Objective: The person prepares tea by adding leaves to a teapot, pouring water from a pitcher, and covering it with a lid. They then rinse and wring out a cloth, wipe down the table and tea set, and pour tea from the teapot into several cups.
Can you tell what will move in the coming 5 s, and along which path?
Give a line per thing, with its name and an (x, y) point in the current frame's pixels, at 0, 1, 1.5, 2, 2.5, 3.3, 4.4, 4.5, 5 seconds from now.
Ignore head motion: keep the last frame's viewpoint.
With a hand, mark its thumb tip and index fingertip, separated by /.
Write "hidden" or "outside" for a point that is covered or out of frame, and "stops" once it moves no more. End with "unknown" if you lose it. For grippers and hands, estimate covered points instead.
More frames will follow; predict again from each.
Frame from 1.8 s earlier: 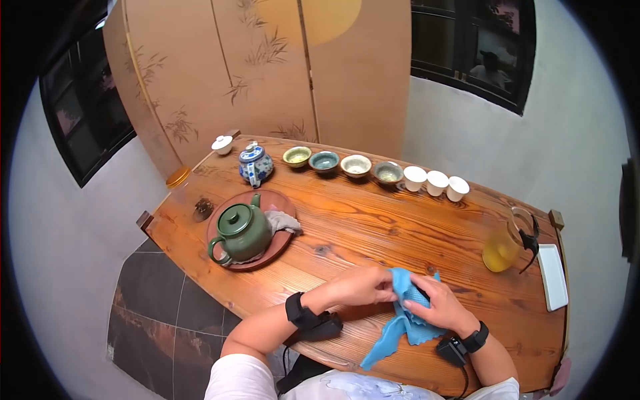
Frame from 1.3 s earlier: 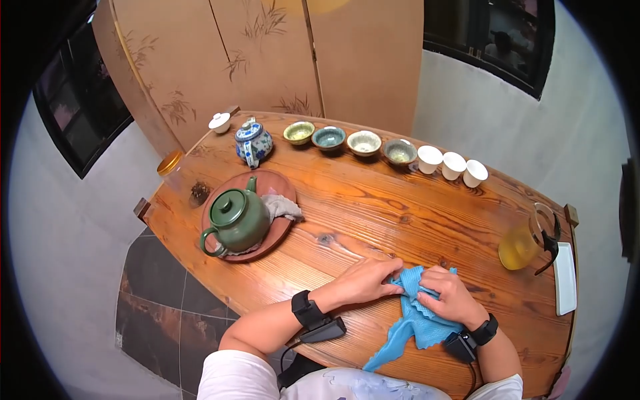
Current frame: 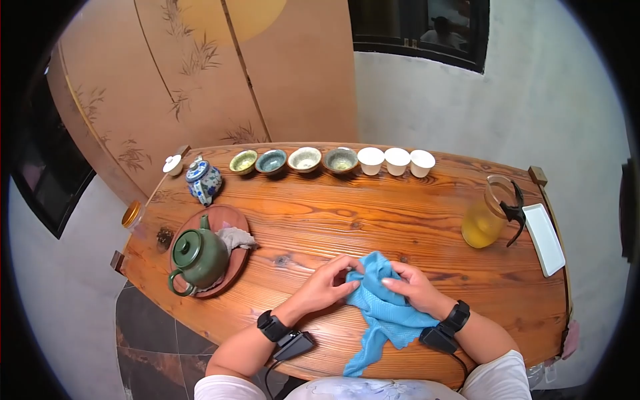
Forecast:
blue cloth: (381, 306) (366, 314) (368, 314) (365, 307) (374, 318) (366, 307) (364, 304) (366, 307) (370, 308)
yellow-green ceramic tea bowl: (244, 162) (244, 162) (244, 162) (244, 162) (244, 162) (244, 162) (323, 160) (366, 166) (490, 160)
left hand: (361, 285)/(358, 276) (362, 282)/(356, 270) (356, 280)/(358, 281) (349, 264)/(353, 273) (354, 272)/(344, 285) (236, 168)/(239, 179) (306, 160)/(313, 159) (350, 162)/(356, 160) (482, 147)/(476, 145)
right hand: (382, 284)/(370, 274) (357, 293)/(354, 275) (358, 288)/(359, 276) (368, 264)/(356, 267) (361, 280)/(359, 289) (349, 287)/(344, 279) (354, 262)/(348, 261) (355, 260)/(351, 259) (362, 272)/(358, 259)

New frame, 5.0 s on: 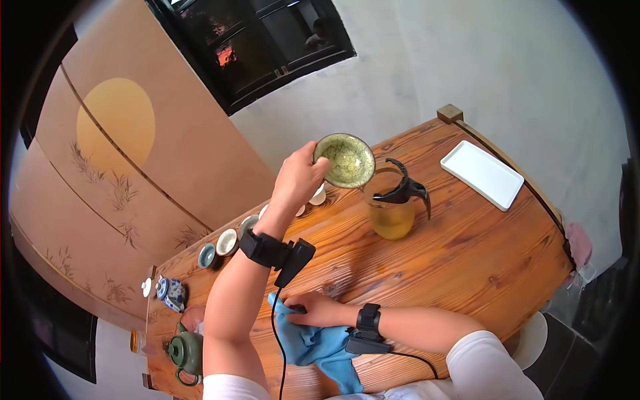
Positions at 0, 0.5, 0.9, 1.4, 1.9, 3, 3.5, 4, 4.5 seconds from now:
blue cloth: (315, 343) (314, 346) (319, 344) (309, 331) (300, 350) (300, 349) (302, 347) (313, 362) (304, 346)
yellow-green ceramic tea bowl: (344, 161) (382, 162) (378, 158) (256, 294) (271, 323) (276, 323) (271, 322) (283, 329) (266, 324)
left hand: (321, 161)/(321, 160) (356, 156)/(361, 138) (347, 158)/(352, 133) (242, 298)/(246, 287) (264, 328)/(266, 315) (277, 335)/(266, 323) (278, 339)/(270, 327) (283, 342)/(261, 323) (270, 331)/(266, 326)
right hand: (289, 319)/(286, 308) (289, 319)/(285, 309) (287, 314)/(284, 304) (289, 293)/(283, 285) (290, 347)/(281, 337) (289, 317)/(273, 310) (285, 314)/(282, 296) (294, 318)/(279, 308) (282, 317)/(277, 311)

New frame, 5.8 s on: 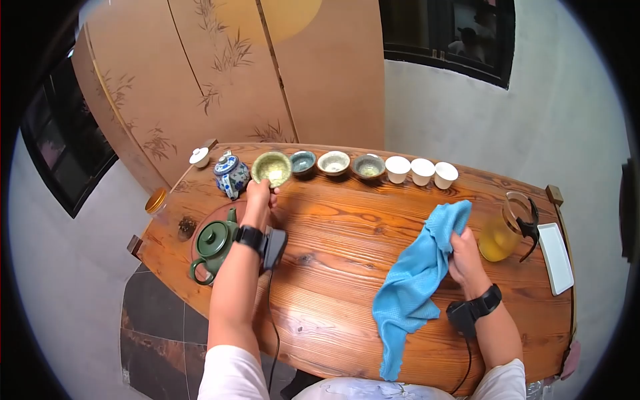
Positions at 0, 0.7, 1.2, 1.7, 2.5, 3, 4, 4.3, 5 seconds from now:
blue cloth: (415, 280) (397, 296) (397, 299) (398, 299) (397, 306) (399, 307) (406, 312) (403, 302) (409, 304)
teal ceramic tea bowl: (302, 163) (302, 163) (302, 163) (294, 159) (519, 172) (551, 204) (406, 280) (417, 253) (412, 253)
left hand: (267, 179)/(272, 179) (264, 170)/(266, 166) (285, 160)/(289, 177) (285, 162)/(288, 166) (501, 163)/(498, 157) (528, 187)/(543, 175) (390, 281)/(393, 270) (393, 265)/(394, 252) (405, 271)/(405, 256)
right hand: (440, 225)/(434, 222) (396, 281)/(391, 265) (396, 281)/(392, 262) (397, 279)/(391, 265) (397, 269)/(386, 267) (402, 267)/(389, 269) (420, 272)/(411, 256) (410, 267)/(408, 254) (417, 264)/(415, 253)

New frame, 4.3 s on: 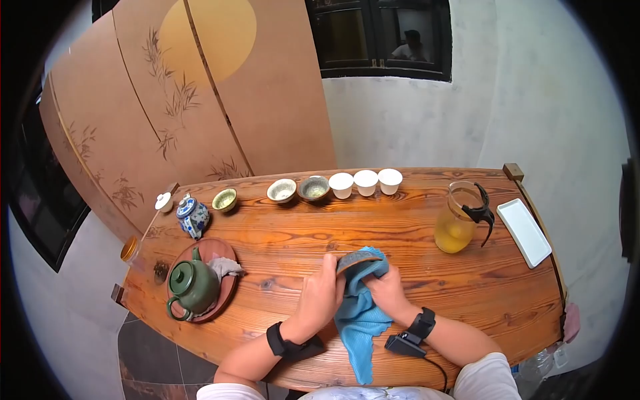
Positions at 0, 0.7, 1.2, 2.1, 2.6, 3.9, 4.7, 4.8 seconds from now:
teal ceramic tea bowl: (356, 262) (355, 263) (348, 275) (288, 225) (246, 200) stops
cream ceramic tea bowl: (282, 191) (282, 191) (282, 191) (282, 191) (282, 191) (279, 194) (441, 160) (456, 163)
left hand: (340, 276)/(338, 264) (354, 280)/(351, 266) (334, 285)/(336, 265) (275, 226)/(270, 222) (241, 206)/(245, 205) (269, 201)/(273, 201) (423, 155)/(419, 164) (440, 156)/(435, 158)
right hand: (360, 275)/(354, 263) (366, 272)/(362, 261) (371, 274)/(359, 255) (355, 278)/(352, 280) (356, 274)/(350, 274) (353, 276)/(346, 278) stops

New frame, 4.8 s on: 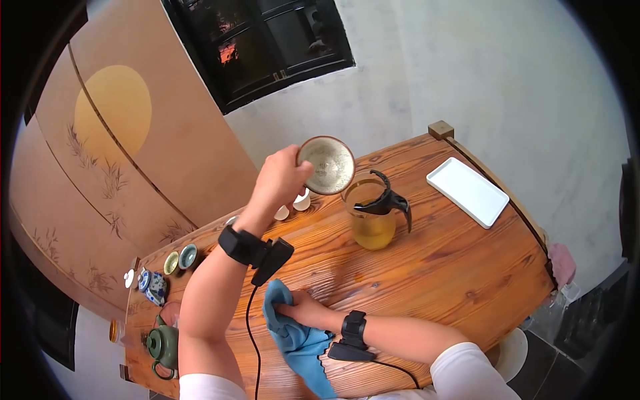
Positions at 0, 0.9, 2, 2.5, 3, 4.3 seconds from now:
blue cloth: (297, 339) (292, 319) (294, 339) (285, 341) (284, 339) (293, 331)
cream ceramic tea bowl: (326, 165) (242, 284) (256, 301) (259, 313) (250, 310) (205, 252)
left hand: (307, 164)/(305, 169) (235, 288)/(235, 281) (269, 315)/(258, 304) (269, 318)/(260, 314) (261, 317)/(251, 300) (204, 258)/(209, 258)
right hand: (275, 306)/(273, 308) (293, 269)/(283, 270) (277, 299)/(271, 286) (280, 296)/(265, 286) (278, 299)/(262, 285) (280, 310)/(276, 300)

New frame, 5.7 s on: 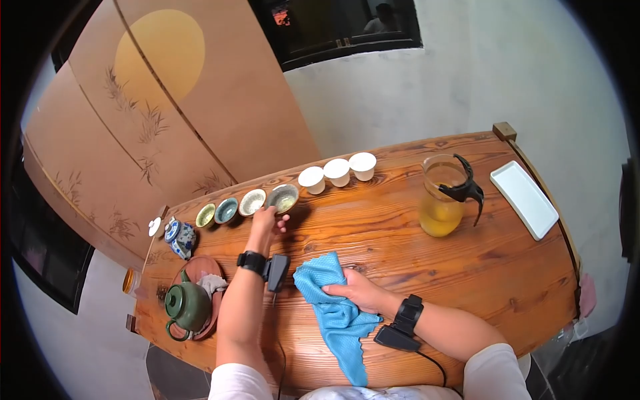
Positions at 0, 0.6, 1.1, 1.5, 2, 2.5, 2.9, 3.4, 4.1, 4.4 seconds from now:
blue cloth: (335, 313) (340, 320) (341, 323) (349, 288) (345, 318) (341, 312) (334, 306) (343, 303) (343, 303) (325, 298)
grey ceramic tea bowl: (283, 199) (434, 141) (450, 149) (316, 254) (329, 286) (312, 281) (294, 297) (305, 289) (311, 291) (287, 298)
left hand: (275, 206)/(279, 205) (401, 135)/(401, 132) (405, 142)/(408, 126) (299, 253)/(299, 242) (324, 288)/(316, 280) (322, 290)/(311, 269) (315, 297)/(306, 288) (324, 287)/(318, 279) (323, 289)/(317, 284) (311, 293)/(305, 280)
right hand: (322, 288)/(313, 278) (323, 290)/(315, 283) (329, 277)/(320, 278) (372, 227)/(350, 228) (345, 271)/(341, 238) (342, 267)/(334, 254) (334, 281)/(319, 268) (345, 271)/(333, 257) (337, 282)/(326, 262) (335, 286)/(312, 265)

